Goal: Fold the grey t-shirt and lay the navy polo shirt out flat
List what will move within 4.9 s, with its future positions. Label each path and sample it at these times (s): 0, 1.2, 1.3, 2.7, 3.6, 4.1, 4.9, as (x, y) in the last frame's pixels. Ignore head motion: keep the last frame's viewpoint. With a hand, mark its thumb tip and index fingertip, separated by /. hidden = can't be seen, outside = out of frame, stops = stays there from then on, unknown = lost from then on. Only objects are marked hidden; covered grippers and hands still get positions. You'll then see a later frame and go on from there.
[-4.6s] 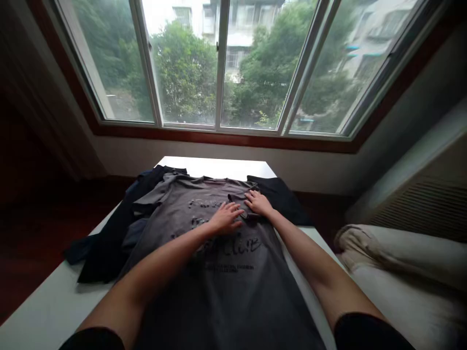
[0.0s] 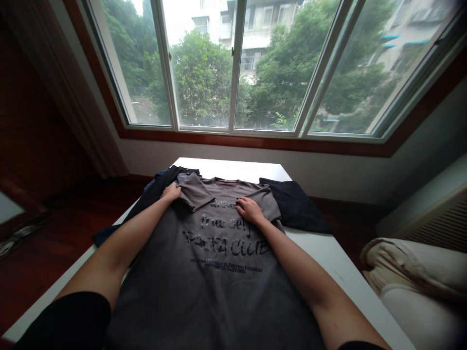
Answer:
right hand: (237, 207)/(236, 202) (237, 208)/(236, 202) (237, 208)/(236, 203) (243, 201)/(243, 199) (251, 194)/(256, 192) (251, 205)/(251, 199) (270, 251)/(268, 237)

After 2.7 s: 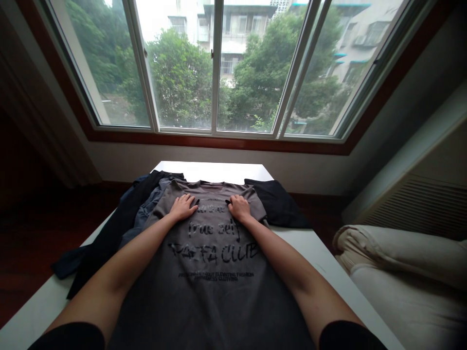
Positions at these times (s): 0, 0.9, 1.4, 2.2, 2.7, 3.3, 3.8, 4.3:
grey printed t-shirt: (212, 261) (213, 264) (210, 262) (209, 264) (209, 264) (205, 265) (207, 266) (206, 270)
left hand: (197, 206)/(195, 198) (195, 202)/(192, 194) (200, 222)/(199, 211) (160, 327)/(174, 289) outside outside outside outside
right hand: (230, 204)/(230, 201) (238, 196)/(242, 193) (238, 208)/(238, 201) (259, 252)/(256, 238) (250, 250)/(248, 234) outside outside outside

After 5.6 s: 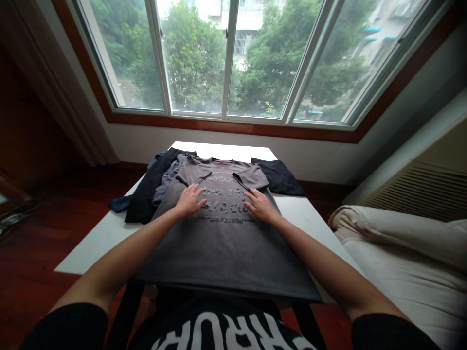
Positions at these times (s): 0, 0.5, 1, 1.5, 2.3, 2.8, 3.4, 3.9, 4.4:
grey printed t-shirt: (223, 216) (223, 216) (223, 216) (223, 216) (224, 217) (223, 216) (219, 215) (210, 216) (205, 215)
left hand: (204, 201)/(203, 191) (197, 201)/(193, 191) (217, 211)/(216, 197) (218, 216)/(218, 201) (305, 284)/(314, 275) (282, 266)/(284, 263) (269, 267)/(267, 265) (255, 279)/(254, 278) (227, 275)/(227, 269)
right hand: (245, 204)/(244, 195) (253, 203)/(256, 194) (237, 208)/(236, 197) (245, 199)/(242, 194) (263, 171)/(262, 172) (257, 169)/(258, 165) (251, 167)/(251, 160) (232, 157)/(230, 155) unknown

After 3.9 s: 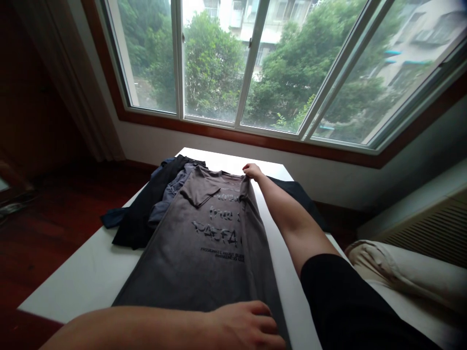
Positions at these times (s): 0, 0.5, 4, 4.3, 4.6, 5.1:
grey printed t-shirt: (215, 245) (210, 242) (228, 237) stops
left hand: outside outside/(236, 346) unknown

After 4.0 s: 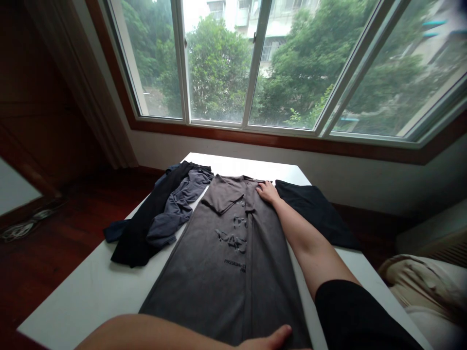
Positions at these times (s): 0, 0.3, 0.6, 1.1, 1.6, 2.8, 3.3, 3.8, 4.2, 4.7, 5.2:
grey printed t-shirt: (235, 251) (233, 252) (233, 252) (233, 252) (233, 252) (234, 249) (241, 250) (242, 250) (240, 253) (224, 254) (217, 249)
right hand: (258, 188)/(260, 184) (256, 193)/(259, 189) (251, 210)/(254, 202) (251, 202)/(254, 195) (246, 216)/(246, 205) (265, 190)/(263, 184) (269, 189)/(268, 185) (245, 198)/(250, 190) (244, 194)/(245, 191) (205, 185)/(208, 183) (210, 181)/(213, 180)

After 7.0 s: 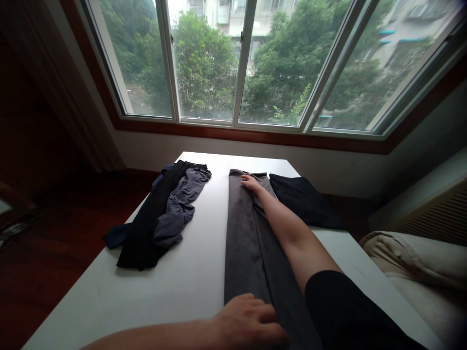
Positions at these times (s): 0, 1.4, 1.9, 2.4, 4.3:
grey printed t-shirt: (255, 243) (261, 244) (261, 244) (261, 244) (255, 281)
left hand: outside/(280, 340) outside/(296, 339) (259, 329)/(272, 305) (217, 320)/(243, 312) (225, 218)/(236, 230)
right hand: (243, 182)/(241, 177) (231, 195)/(230, 192) (281, 241)/(274, 230) (340, 332)/(319, 305) (326, 243)/(300, 245)

